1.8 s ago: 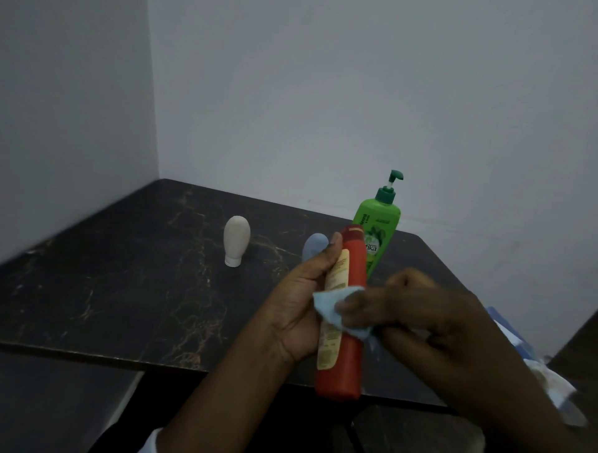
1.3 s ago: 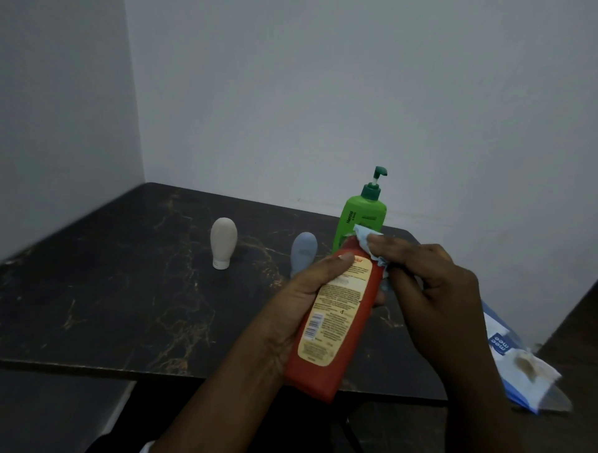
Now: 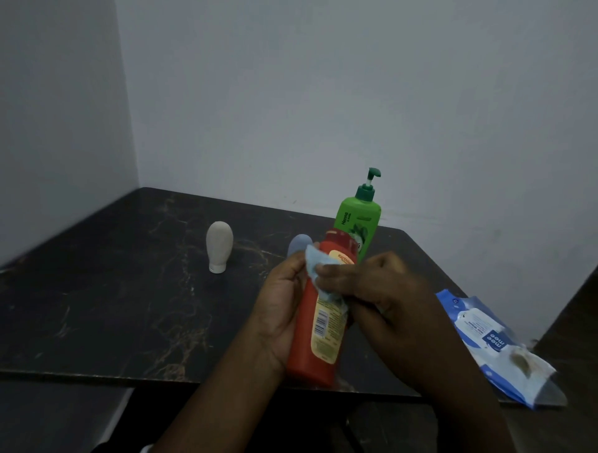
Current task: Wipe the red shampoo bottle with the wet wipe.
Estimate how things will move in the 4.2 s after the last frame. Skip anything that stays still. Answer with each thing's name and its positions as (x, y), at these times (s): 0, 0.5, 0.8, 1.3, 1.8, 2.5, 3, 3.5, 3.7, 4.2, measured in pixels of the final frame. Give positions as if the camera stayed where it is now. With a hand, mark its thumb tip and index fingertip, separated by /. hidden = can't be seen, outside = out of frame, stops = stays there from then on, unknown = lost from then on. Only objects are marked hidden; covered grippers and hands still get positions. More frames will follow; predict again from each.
red shampoo bottle: (323, 309) (328, 310) (339, 320) (317, 306) (325, 309) (335, 308) (342, 308) (332, 292) (326, 287) (344, 305)
light blue wet wipe: (321, 271) (331, 265) (366, 240) (327, 280) (324, 281) (347, 253) (361, 237) (318, 279) (304, 336) (386, 235)
left hand: (320, 253)/(347, 259) (345, 252)/(359, 266) (347, 256)/(370, 272) (313, 252)/(347, 258) (310, 251)/(351, 267) unknown
right hand: (343, 298)/(319, 276) (360, 283)/(332, 264) (394, 267)/(368, 241) (362, 298)/(327, 283) (354, 302)/(320, 284) unknown

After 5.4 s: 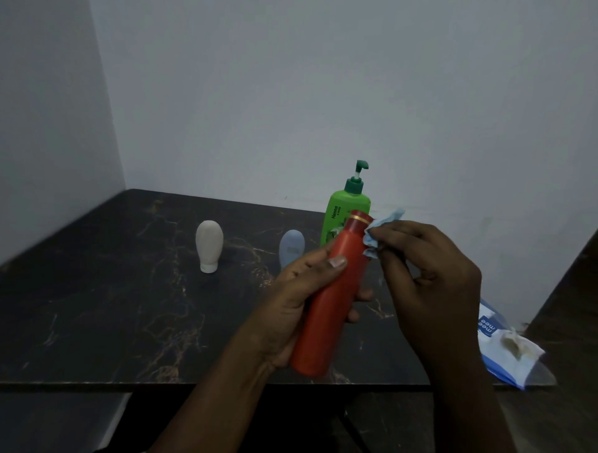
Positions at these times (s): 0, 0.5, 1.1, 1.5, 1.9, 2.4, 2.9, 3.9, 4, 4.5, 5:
red shampoo bottle: (334, 295) (335, 298) (338, 297) (341, 302) (333, 298) (332, 284) (330, 296) (322, 280) stops
light blue wet wipe: (379, 231) (372, 228) (372, 227) (372, 229) (369, 230) (354, 232) (364, 269) (374, 246) (367, 243) (367, 242) (379, 237)
left hand: (345, 263)/(359, 245) (341, 257)/(367, 265) (369, 293)/(356, 250) (364, 283)/(355, 245) (363, 288)/(354, 263) (360, 282)/(355, 257) (343, 304)/(355, 255) (342, 290)/(334, 236) (342, 288)/(335, 236) (346, 289)/(340, 237) (342, 287)/(334, 235)
right hand: (389, 248)/(378, 230) (380, 249)/(370, 228) (381, 247)/(375, 226) (378, 247)/(375, 229) (375, 252)/(370, 233) (365, 256)/(356, 239) (379, 265)/(362, 268) (386, 252)/(373, 236) (384, 252)/(370, 233) (387, 251)/(371, 235) (395, 248)/(379, 227)

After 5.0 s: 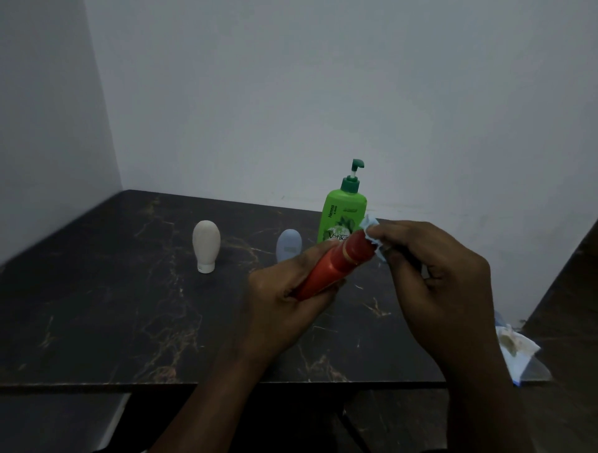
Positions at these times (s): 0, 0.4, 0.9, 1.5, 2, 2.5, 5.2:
red shampoo bottle: (320, 278) (320, 277) (322, 277) (301, 271) (273, 272) (268, 268) hidden
light blue wet wipe: (374, 235) (378, 234) (376, 248) (362, 235) (292, 264) (292, 260) hidden
left hand: (339, 286)/(329, 234) (338, 282)/(324, 232) (339, 285)/(325, 234) (310, 240)/(319, 239) (266, 246)/(294, 246) (256, 239)/(277, 248) unknown
right hand: (390, 246)/(374, 226) (394, 252)/(380, 228) (396, 265)/(374, 245) (380, 242)/(367, 225) (308, 276)/(295, 261) (301, 276)/(292, 254) unknown

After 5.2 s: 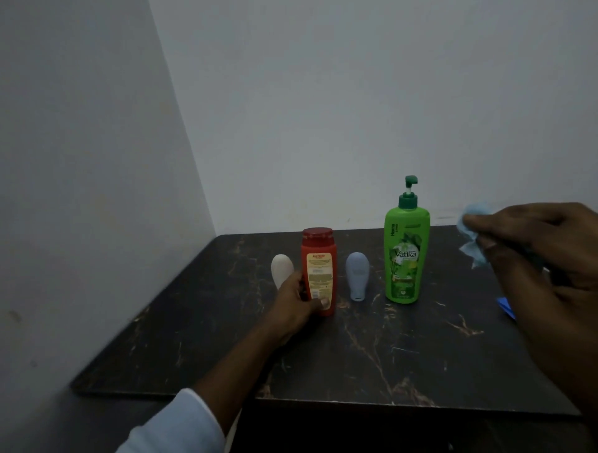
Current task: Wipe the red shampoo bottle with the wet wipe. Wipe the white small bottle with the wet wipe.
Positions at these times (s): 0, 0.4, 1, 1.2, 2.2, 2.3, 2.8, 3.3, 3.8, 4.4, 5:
light blue wet wipe: hidden hidden hidden (459, 242) (455, 242) (458, 242) (449, 245) (449, 245) (439, 238) (407, 254) (440, 241)
small white bottle: (281, 273) (281, 273) (281, 273) (281, 273) (281, 273) (281, 273) (281, 273) (280, 245) (403, 242) (386, 247) (388, 256)

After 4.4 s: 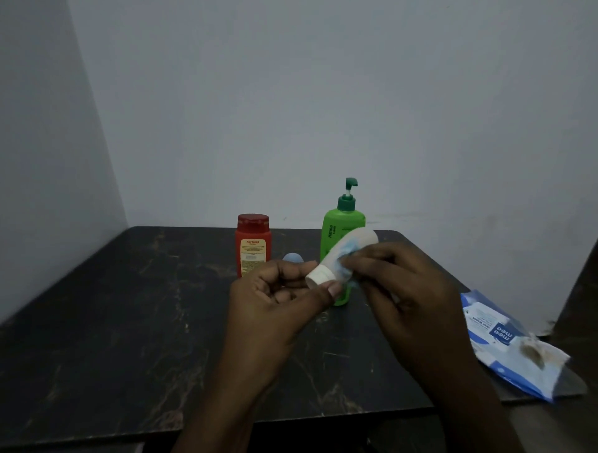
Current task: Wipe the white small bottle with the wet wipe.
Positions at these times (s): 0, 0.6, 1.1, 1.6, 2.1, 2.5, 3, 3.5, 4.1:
light blue wet wipe: (347, 259) (378, 247) (377, 245) (356, 244) (352, 248) (337, 259) (332, 265) (345, 279) (369, 265)
small white bottle: (342, 257) (344, 268) (335, 270) (314, 277) (312, 276) (329, 269) (333, 278) (339, 296) (356, 296)
left hand: (335, 293)/(320, 271) (339, 300)/(322, 276) (340, 300)/(323, 275) (329, 304)/(310, 284) (323, 293)/(315, 275) (322, 292)/(316, 283) (326, 297)/(324, 289) (335, 306)/(335, 297) (338, 309)/(332, 305)
right hand: (366, 275)/(354, 254) (392, 265)/(381, 242) (391, 265)/(381, 242) (368, 271)/(358, 250) (364, 277)/(348, 256) (357, 289)/(334, 269) (357, 285)/(335, 268) (364, 279)/(344, 266) (390, 268)/(374, 259)

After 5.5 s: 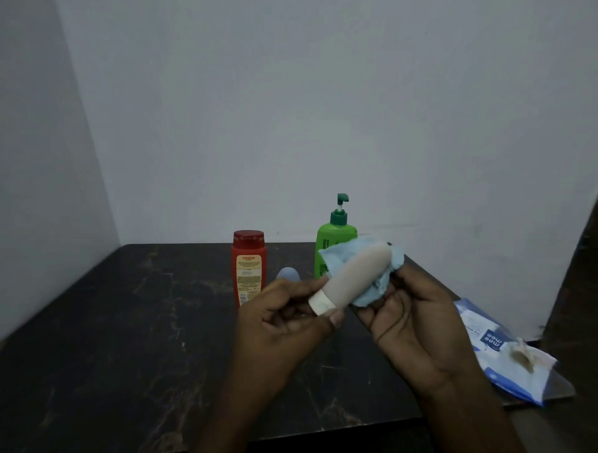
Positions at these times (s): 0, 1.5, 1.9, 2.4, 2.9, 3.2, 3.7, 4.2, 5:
light blue wet wipe: (366, 269) (377, 265) (382, 279) (365, 312) (391, 280) (399, 259) (347, 283) (370, 288) (334, 274)
small white bottle: (352, 278) (357, 271) (357, 301) (358, 320) (368, 304) (353, 276) (322, 262) (289, 277) (287, 273)
left hand: (337, 319)/(324, 283) (349, 313)/(343, 298) (338, 324)/(336, 294) (365, 339)/(343, 299) (351, 323)/(337, 293) (330, 303)/(311, 279) (323, 294)/(311, 262) (292, 282)/(300, 273) (300, 282)/(288, 257)
right hand: (393, 261)/(356, 245) (382, 261)/(374, 252) (382, 279)/(376, 274) (369, 312)/(354, 306) (386, 281)/(380, 287) (396, 257)/(384, 248) (335, 280)/(339, 304) (372, 276)/(366, 265) (355, 286)/(343, 264)

